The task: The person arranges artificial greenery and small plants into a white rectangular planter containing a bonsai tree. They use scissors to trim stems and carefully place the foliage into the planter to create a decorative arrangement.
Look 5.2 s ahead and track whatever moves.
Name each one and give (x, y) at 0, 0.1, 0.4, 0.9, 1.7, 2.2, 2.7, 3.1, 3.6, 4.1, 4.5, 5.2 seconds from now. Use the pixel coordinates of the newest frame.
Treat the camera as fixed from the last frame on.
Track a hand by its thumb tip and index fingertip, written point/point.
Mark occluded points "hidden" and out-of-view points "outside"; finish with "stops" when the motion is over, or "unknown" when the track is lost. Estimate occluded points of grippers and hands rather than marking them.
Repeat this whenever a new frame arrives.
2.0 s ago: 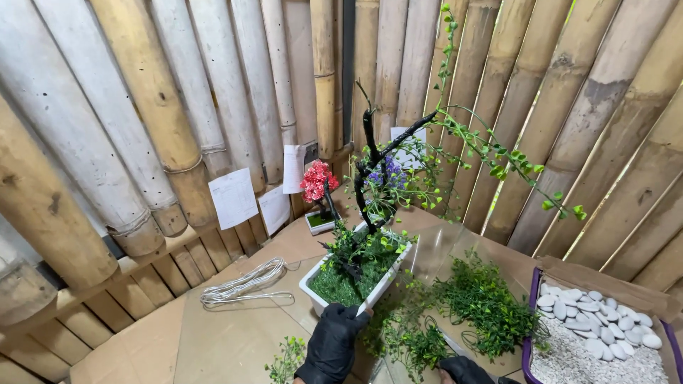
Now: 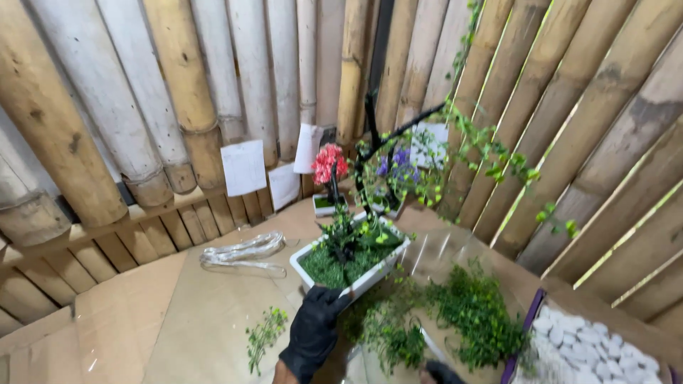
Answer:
white planter with bonsai tree: (350, 259) (348, 259) (340, 271) (339, 275) (336, 292) stops
long sprig with round lime-green leaves: hidden hidden hidden hidden hidden hidden (365, 331) (384, 300) (425, 281) (423, 253) (405, 261) (407, 316)
small bunch of loose green sprigs: (392, 333) (392, 333) (392, 333) (375, 321) (385, 326) (370, 341) (378, 346) (394, 364) stops
left hand: (327, 317)/(353, 290) (326, 316)/(353, 290) (326, 319)/(349, 295) (334, 310)/(349, 294) (346, 338)/(356, 319) (351, 354)/(348, 332) (340, 347)/(334, 332) (362, 349)/(354, 325) (391, 333)/(388, 310) (392, 325)/(386, 311) (382, 321)/(378, 309) (374, 373)/(367, 360)

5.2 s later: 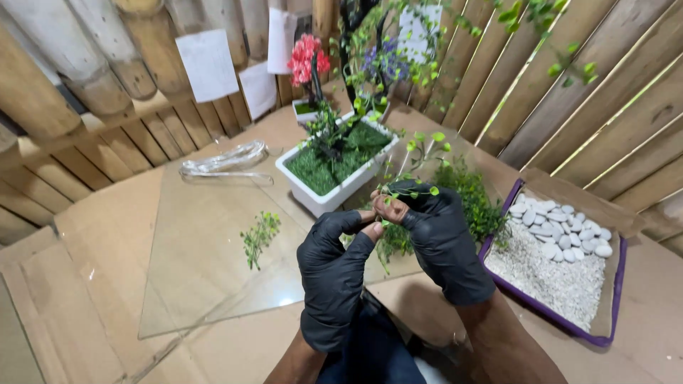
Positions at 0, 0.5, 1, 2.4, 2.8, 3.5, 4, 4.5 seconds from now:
long sprig with round lime-green leaves: (408, 176) (368, 235) (361, 243) (404, 176) (379, 109) outside outside outside
left hand: (378, 226)/(370, 214) (355, 274)/(353, 271) (356, 280)/(354, 280) (374, 226)/(382, 225) (367, 171)/(360, 157) outside outside outside
right hand: (380, 205)/(383, 195) (353, 264)/(349, 267) (346, 277)/(349, 277) (382, 219)/(385, 198) (379, 169)/(381, 147) outside outside outside

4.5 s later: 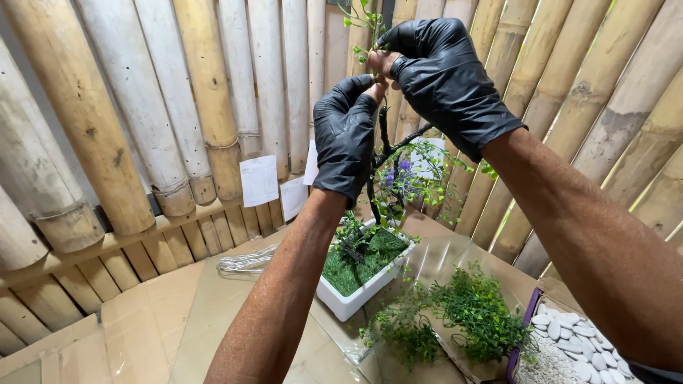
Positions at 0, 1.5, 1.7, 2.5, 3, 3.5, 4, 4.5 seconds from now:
long sprig with round lime-green leaves: (368, 27) (366, 30) (369, 30) (370, 35) (369, 40) (385, 40) stops
left hand: (380, 85)/(380, 79) (384, 92)/(390, 95) (384, 91)/(390, 97) (386, 95)/(391, 101) (385, 103)/(392, 104) (384, 105)/(387, 105) (383, 104)/(386, 107) (374, 109)/(378, 103)
right hand: (367, 54)/(373, 61) (378, 73)/(383, 68) (380, 75)/(387, 74) (387, 80)/(382, 80) (388, 83)/(390, 87) (389, 82)/(399, 95) (388, 83)/(399, 103) (383, 94)/(383, 83)

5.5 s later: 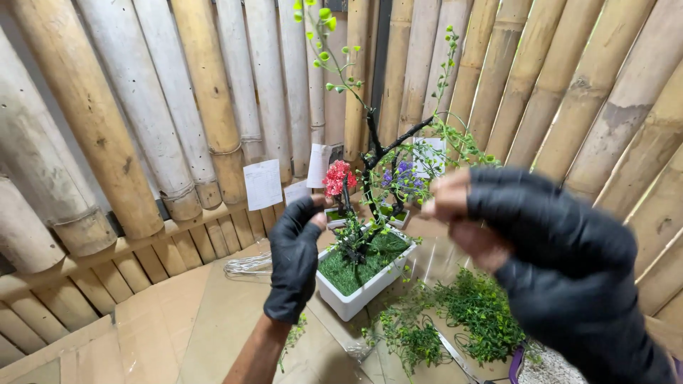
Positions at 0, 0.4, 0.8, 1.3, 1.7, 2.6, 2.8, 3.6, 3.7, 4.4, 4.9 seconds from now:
small bunch of loose green sprigs: (410, 335) (410, 335) (410, 335) (410, 335) (410, 335) (400, 328) (383, 322) (394, 318) (396, 318) (383, 329) (383, 329)
thin stem with small dark green tuft: hidden hidden hidden hidden hidden (417, 353) (434, 343) (436, 338) (438, 339) (434, 340) (430, 339)
left hand: (322, 218)/(324, 200) (362, 310)/(360, 291) (365, 326)/(365, 303) (350, 333)/(354, 315) (401, 362)/(409, 347) (392, 361)/(396, 340) (377, 352)/(377, 335) (402, 347)/(406, 338) (397, 342)/(399, 333) (419, 365)/(418, 355) (419, 367)/(411, 363)
right hand: (454, 238)/(445, 207) (394, 352)/(396, 335) (400, 361)/(406, 344) (412, 360)/(412, 350) (408, 366)/(414, 364) (436, 361)/(433, 353) (467, 357)/(466, 355) (433, 368)/(437, 351) (438, 365)/(443, 350) (430, 364)/(432, 364) (423, 373)/(419, 366)

